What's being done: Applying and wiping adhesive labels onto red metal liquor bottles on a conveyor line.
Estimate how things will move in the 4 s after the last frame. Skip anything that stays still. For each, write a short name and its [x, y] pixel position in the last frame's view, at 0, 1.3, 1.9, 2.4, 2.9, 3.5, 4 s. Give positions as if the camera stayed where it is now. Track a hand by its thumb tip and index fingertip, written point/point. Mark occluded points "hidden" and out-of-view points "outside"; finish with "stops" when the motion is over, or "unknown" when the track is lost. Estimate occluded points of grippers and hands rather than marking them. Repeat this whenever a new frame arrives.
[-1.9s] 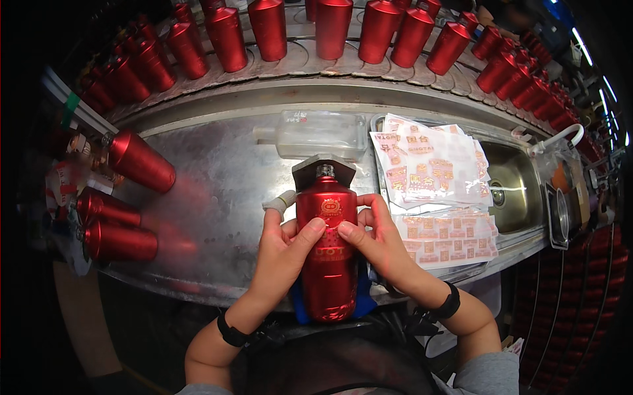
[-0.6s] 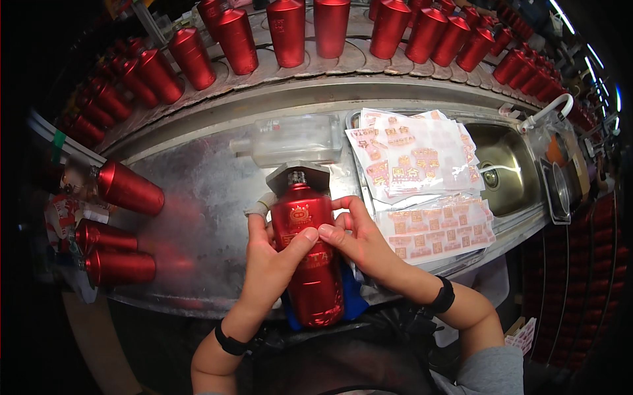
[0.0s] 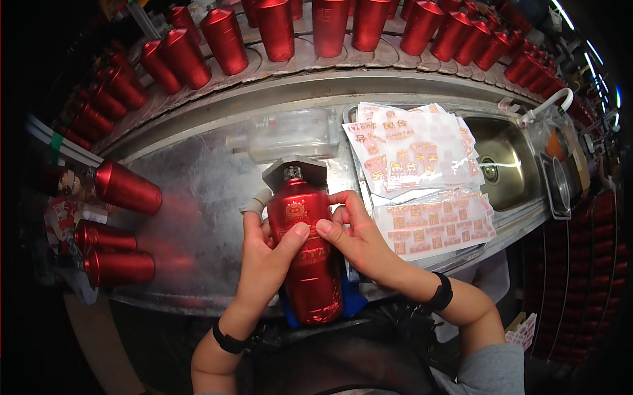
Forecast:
red bottle with gold lettering: [307, 252] [279, 268] [279, 268] [278, 267] [273, 273] [267, 277] [273, 270]
left hand: [303, 225]/[271, 192] [260, 270]/[239, 227] [261, 266]/[240, 224] [259, 242]/[244, 214] [259, 249]/[239, 217] [243, 250]/[238, 224] [257, 245]/[241, 215]
right hand: [318, 223]/[326, 203] [289, 266]/[301, 229] [292, 262]/[301, 230] [287, 245]/[294, 223] [284, 249]/[290, 227] [257, 258]/[288, 213] [274, 246]/[294, 205]

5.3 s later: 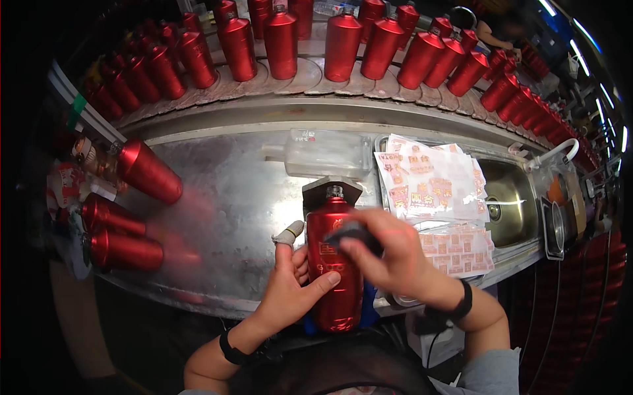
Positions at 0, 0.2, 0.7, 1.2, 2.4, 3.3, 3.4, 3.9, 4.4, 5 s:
red bottle with gold lettering: [334, 265] [325, 261] [335, 264] [341, 256] [317, 272] [330, 265] [333, 266] [336, 272] [346, 275] [364, 268]
dark blue squeegee: [352, 236] [354, 200] [350, 289] [375, 259] [322, 280] [373, 261] [376, 262] [386, 268] [391, 269] [397, 270]
left hand: [335, 272]/[302, 225] [324, 272]/[291, 226] [325, 274]/[304, 229] [339, 261]/[311, 221] [297, 271]/[284, 234] [339, 291]/[317, 241] [338, 291]/[313, 242] [356, 302]/[351, 266] [349, 304]/[344, 257] [375, 296]/[386, 266]
right hand: [349, 243]/[351, 220] [346, 207]/[349, 186] [357, 305]/[355, 299] [366, 258]/[376, 242] [328, 300]/[323, 291] [366, 254]/[378, 247] [369, 253]/[380, 248] [379, 260]/[391, 257] [353, 303]/[362, 259] [368, 307]/[379, 259]

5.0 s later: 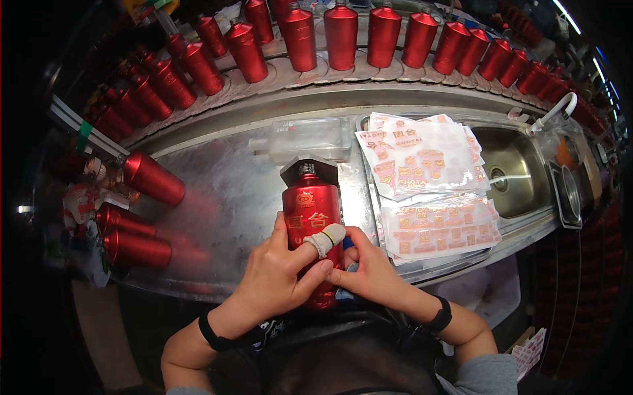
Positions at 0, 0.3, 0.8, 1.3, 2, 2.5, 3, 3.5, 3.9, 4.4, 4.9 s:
red bottle with gold lettering: [314, 235] [311, 241] [287, 255] [284, 248] [320, 230] [338, 228] [354, 224] [350, 229] [348, 226] stops
dark blue squeegee: [352, 238] [356, 239] [341, 254] [305, 268] [344, 243] [498, 239] [503, 252] [496, 254] stops
left hand: [322, 262]/[330, 231] [312, 274]/[306, 243] [292, 291]/[265, 248] [289, 288]/[281, 254] [310, 221]/[312, 193] [339, 258]/[305, 207] [353, 249]/[317, 203] [349, 255]/[314, 207] [347, 252]/[311, 206] stops
right hand: [321, 275]/[340, 230] [355, 229]/[357, 215] [336, 251]/[344, 235] [319, 285]/[302, 274] [341, 239]/[342, 223] [500, 212]/[502, 214] [500, 228]/[509, 232] [499, 231]/[505, 236] [498, 228]/[502, 231] [498, 226]/[500, 230] [501, 231]/[503, 234]

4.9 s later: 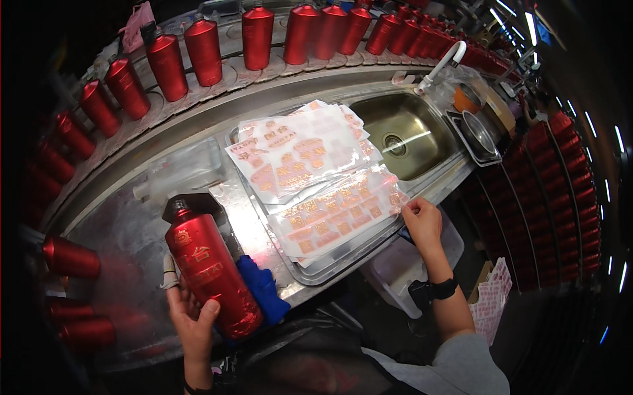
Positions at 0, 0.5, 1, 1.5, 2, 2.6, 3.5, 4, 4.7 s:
red bottle with gold lettering: [212, 271] [207, 275] [191, 296] [187, 315] [176, 313] [176, 315] [180, 310] stops
dark blue squeegee: [407, 235] [423, 177] [423, 190] [245, 390] [237, 376] hidden hidden hidden hidden
small square gold decal: [395, 202] [403, 150] [404, 175] [187, 352] [194, 338] [200, 334] [197, 333] stops
left hand: [214, 301]/[175, 258] [212, 305]/[166, 262] [196, 325]/[153, 278] [175, 339]/[152, 302] [198, 351]/[152, 310] [196, 353]/[154, 311] [195, 347]/[157, 306] [196, 347]/[158, 306] [193, 339]/[157, 301]
right hand: [405, 208]/[409, 209] [412, 152]/[414, 154] [408, 168]/[413, 170] [206, 364]/[210, 360] [207, 350]/[215, 350] [215, 349]/[221, 340] [204, 343]/[219, 328] [209, 340]/[219, 326] [203, 334]/[216, 323]

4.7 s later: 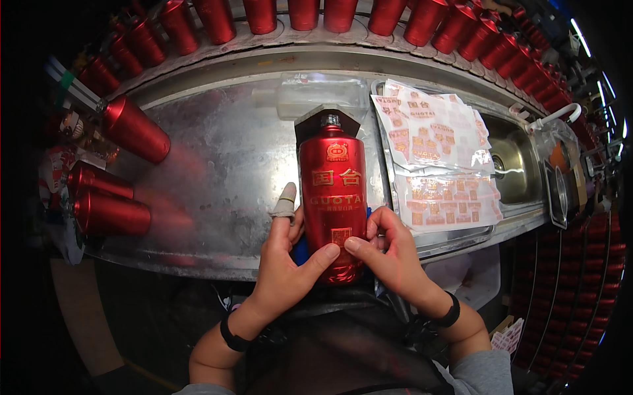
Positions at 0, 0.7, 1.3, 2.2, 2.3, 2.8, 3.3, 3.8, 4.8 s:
red bottle with gold lettering: [334, 201] [336, 195] [338, 193] [335, 203] [336, 202] [336, 207] [336, 213] [330, 219] [302, 231]
small square gold decal: [341, 237] [343, 232] [345, 230] [340, 238] [341, 237] [342, 239] [342, 244] [338, 248] [318, 258]
left hand: [335, 246]/[292, 187] [338, 229]/[297, 178] [339, 223]/[299, 177] [337, 246]/[294, 190] [339, 247]/[294, 188] [338, 247]/[296, 191] [322, 263]/[288, 208] [321, 273]/[284, 212] [296, 281]/[260, 223]
right hand: [348, 244]/[371, 236] [348, 235]/[372, 232] [348, 236]/[375, 229] [355, 243]/[373, 240] [349, 248]/[371, 241] [348, 248]/[372, 240] [364, 257]/[373, 253] [350, 268]/[366, 257] [330, 286]/[315, 282]

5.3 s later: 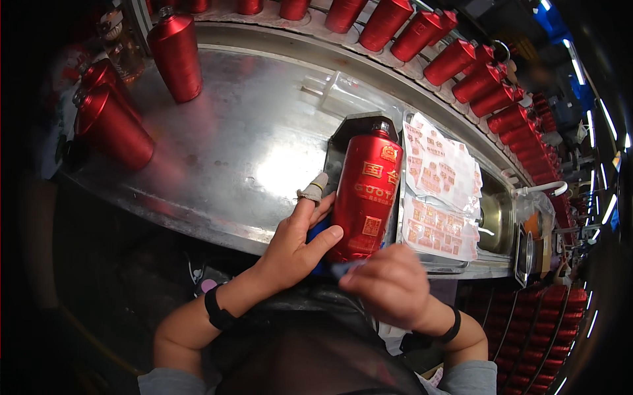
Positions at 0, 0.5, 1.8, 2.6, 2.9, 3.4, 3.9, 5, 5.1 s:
red bottle with gold lettering: [367, 195] [380, 185] [385, 201] [385, 201] [385, 201] [385, 201] [377, 212] [98, 336] [103, 326]
dark blue squeegee: [347, 269] [419, 249] [421, 269] [439, 264] [376, 266] [420, 272] [438, 303] hidden hidden
left hand: [339, 231]/[323, 179] [359, 246]/[350, 188] [366, 270]/[363, 243] [371, 287]/[374, 255] [337, 311]/[340, 275] [361, 306]/[371, 272] [392, 125]/[376, 144] [83, 333]/[82, 334] [90, 325]/[89, 329]
right hand: [357, 291]/[348, 278] [415, 244]/[428, 236] [417, 264]/[429, 257] [430, 265]/[442, 259] [375, 291]/[378, 284] [419, 273]/[427, 262] [442, 289]/[438, 281] [179, 324]/[170, 295] [157, 299]/[155, 271]

